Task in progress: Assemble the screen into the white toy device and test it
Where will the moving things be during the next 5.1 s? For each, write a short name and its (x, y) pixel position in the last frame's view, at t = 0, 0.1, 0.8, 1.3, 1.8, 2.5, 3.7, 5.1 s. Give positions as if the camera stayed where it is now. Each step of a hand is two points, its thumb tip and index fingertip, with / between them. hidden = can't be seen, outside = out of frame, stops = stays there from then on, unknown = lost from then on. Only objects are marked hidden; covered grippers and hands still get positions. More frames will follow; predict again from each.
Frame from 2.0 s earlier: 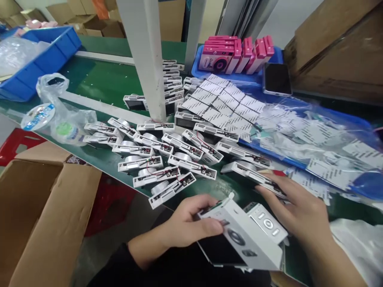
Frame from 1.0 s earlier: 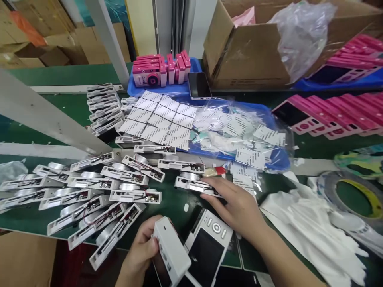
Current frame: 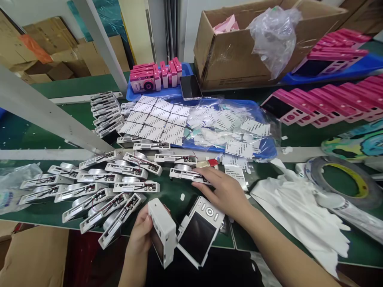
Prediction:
left hand: (148, 217)/(162, 214) (148, 217)/(161, 212) (145, 213)/(158, 208) stops

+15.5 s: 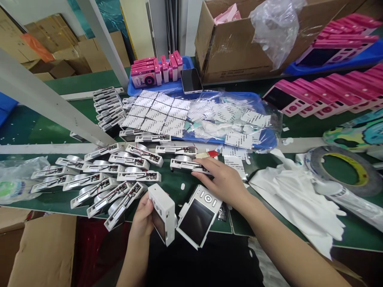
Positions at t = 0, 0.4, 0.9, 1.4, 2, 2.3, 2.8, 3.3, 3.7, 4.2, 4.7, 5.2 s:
white toy camera with screen: (162, 214) (161, 214) (161, 214) (162, 213) (162, 214) (162, 213) (161, 214) (153, 211) (169, 234) (174, 215) (144, 227) (142, 223)
left hand: (148, 200)/(158, 194) (147, 200)/(158, 193) (147, 199)/(159, 194) (147, 199)/(159, 193) (149, 200)/(161, 193) (149, 200)/(161, 195) (149, 200)/(159, 194) (140, 206)/(146, 193) (154, 247)/(150, 225) (159, 222)/(162, 206) (138, 229)/(140, 229) (141, 222)/(135, 230)
right hand: (193, 170)/(191, 162) (194, 170)/(191, 162) (194, 169)/(191, 162) (194, 170)/(191, 162) (194, 170)/(191, 162) (194, 170)/(191, 161) (193, 170)/(191, 161) (195, 177)/(197, 150) (163, 266)/(164, 218) (175, 234)/(172, 205) (254, 193)/(223, 174) (251, 207)/(251, 188)

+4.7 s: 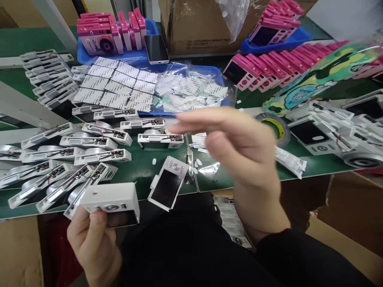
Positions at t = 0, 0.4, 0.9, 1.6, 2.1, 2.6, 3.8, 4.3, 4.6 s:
white toy camera with screen: (111, 204) (110, 202) (120, 202) (134, 203) (135, 205) (127, 194) (136, 177) stops
white toy camera with screen: (169, 183) (169, 183) (169, 183) (169, 183) (169, 183) (169, 183) (165, 176) (162, 180) (167, 182)
right hand: (199, 134)/(170, 120) (210, 166)/(210, 152) (206, 173)/(207, 157) (169, 202)/(162, 165) (136, 215)/(128, 186) (207, 163)/(201, 151) (177, 166)/(173, 153) (176, 163)/(171, 160) (171, 169)/(172, 160)

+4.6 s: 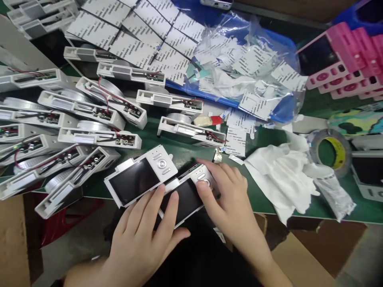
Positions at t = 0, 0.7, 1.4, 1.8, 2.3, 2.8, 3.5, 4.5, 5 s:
white toy camera with screen: (141, 177) (141, 177) (141, 177) (141, 177) (141, 177) (141, 177) (151, 191) (159, 170) (164, 172)
white toy camera with screen: (187, 195) (186, 194) (195, 192) (196, 191) (195, 191) (212, 196) (202, 158) (181, 146) (181, 146)
left hand: (185, 222)/(172, 196) (177, 208)/(182, 190) (185, 209)/(185, 183) (182, 211)/(185, 184) (179, 207)/(184, 183) (187, 223)/(209, 210) (139, 199)/(156, 191) (161, 177)/(175, 165) (170, 173)/(181, 162)
right hand: (196, 178)/(194, 162) (197, 171)/(194, 162) (198, 187)/(195, 161) (205, 202)/(197, 161) (203, 208)/(201, 154) (231, 196)/(236, 182) (213, 172)/(227, 165) outside outside

